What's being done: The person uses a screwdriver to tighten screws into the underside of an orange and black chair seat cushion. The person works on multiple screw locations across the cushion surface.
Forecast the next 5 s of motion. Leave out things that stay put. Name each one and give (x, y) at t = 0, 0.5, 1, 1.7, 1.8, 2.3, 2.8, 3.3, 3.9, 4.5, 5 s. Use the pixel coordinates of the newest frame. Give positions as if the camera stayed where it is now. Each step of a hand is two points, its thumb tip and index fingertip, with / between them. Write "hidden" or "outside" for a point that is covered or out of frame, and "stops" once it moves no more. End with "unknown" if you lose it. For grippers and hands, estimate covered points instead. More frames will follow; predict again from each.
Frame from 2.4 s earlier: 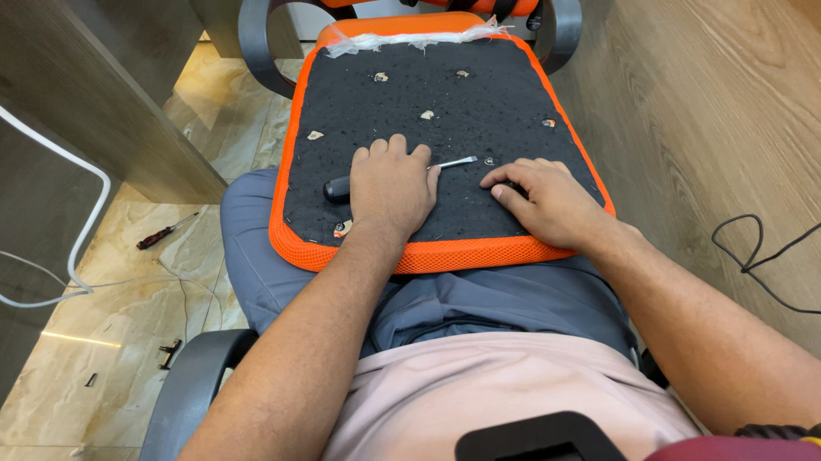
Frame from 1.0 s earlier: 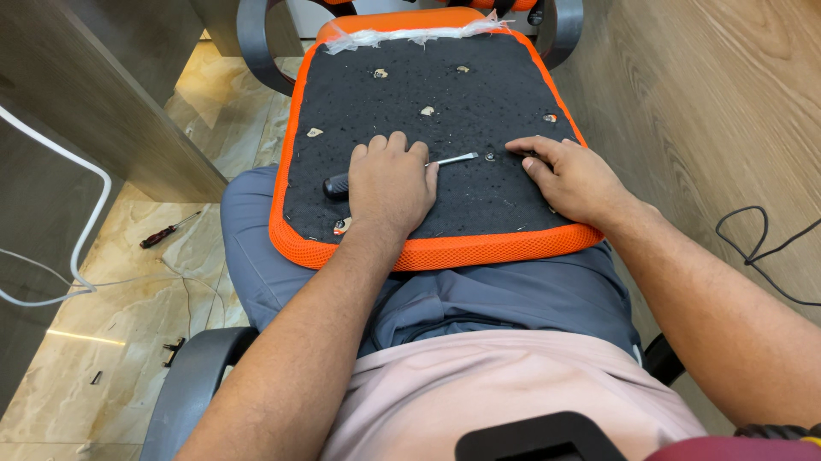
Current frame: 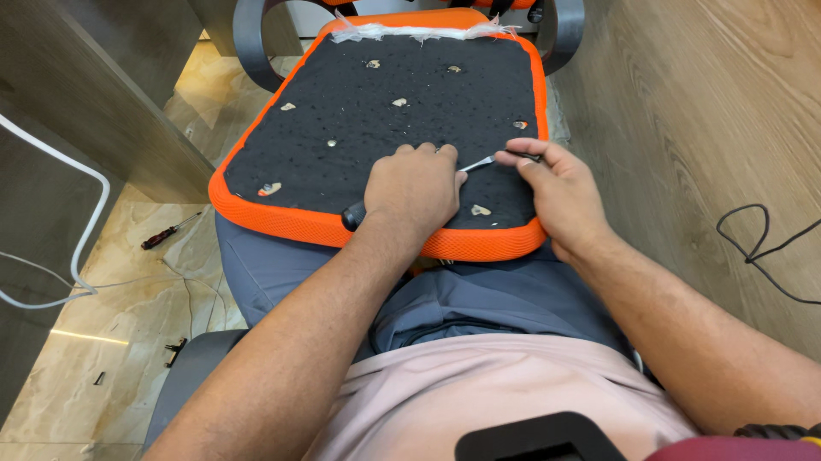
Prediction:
large black-handled flathead screwdriver: (421, 188) (403, 198) (395, 195) (383, 192) (382, 192) (393, 211) (390, 215) (378, 200) stops
small metal screw: (523, 156) (475, 192) (479, 190) (466, 190) (466, 189) (450, 207) (433, 225) stops
left hand: (462, 175)/(442, 168) (439, 183)/(419, 176) (432, 182)/(415, 168) (419, 180)/(405, 166) (427, 189)/(414, 171) (445, 238)/(432, 189) (434, 227)/(429, 190) (408, 175)/(409, 165) stops
right hand: (523, 161)/(508, 147) (481, 188)/(474, 188) (486, 186)/(479, 181) (469, 199)/(465, 191) (470, 202)/(463, 191) (461, 214)/(450, 205) (441, 216)/(447, 209) (434, 222)/(439, 209) (427, 223)/(431, 205) (432, 226)/(433, 218) (435, 223)/(423, 211)

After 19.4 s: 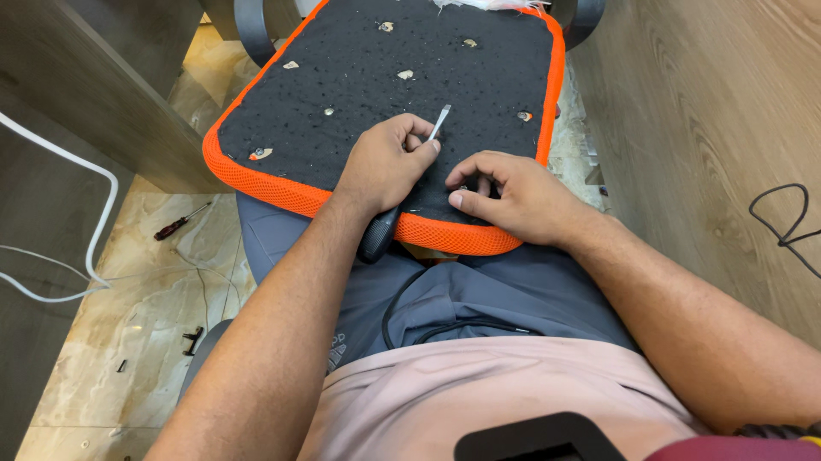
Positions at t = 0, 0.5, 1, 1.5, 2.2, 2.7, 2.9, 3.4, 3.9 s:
large black-handled flathead screwdriver: (409, 177) (408, 177) (404, 175) (400, 177) (402, 179) (402, 179) (402, 178) (414, 151) (531, 90)
left hand: (434, 146)/(430, 140) (434, 145)/(431, 140) (430, 144)/(427, 134) (427, 146)/(424, 135) (428, 147)/(423, 137) (428, 147)/(423, 138) (428, 141)/(424, 138) (392, 110)/(409, 118) (476, 167)/(455, 169)
right hand: (456, 203)/(452, 187) (456, 200)/(458, 192) (447, 195)/(447, 191) (448, 201)/(453, 193) (445, 202)/(445, 190) (447, 200)/(454, 191) (454, 173)/(451, 143) (454, 184)/(449, 121) (521, 70)/(501, 78)

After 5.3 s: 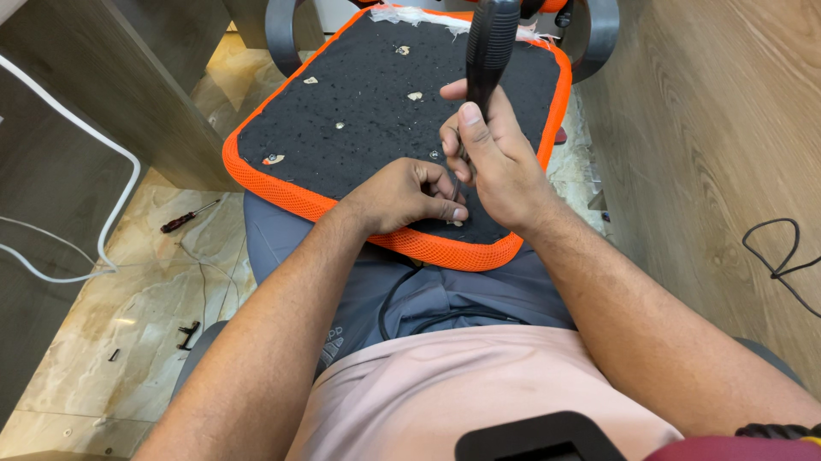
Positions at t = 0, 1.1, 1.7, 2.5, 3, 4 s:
large black-handled flathead screwdriver: (476, 109) (474, 110) (472, 117) (482, 108) (467, 116) (446, 122)
right hand: (472, 104)/(445, 96) (463, 118)/(467, 92) (452, 127)/(466, 102) (479, 116)/(463, 89) (471, 119)/(450, 104) (448, 164)/(427, 168)

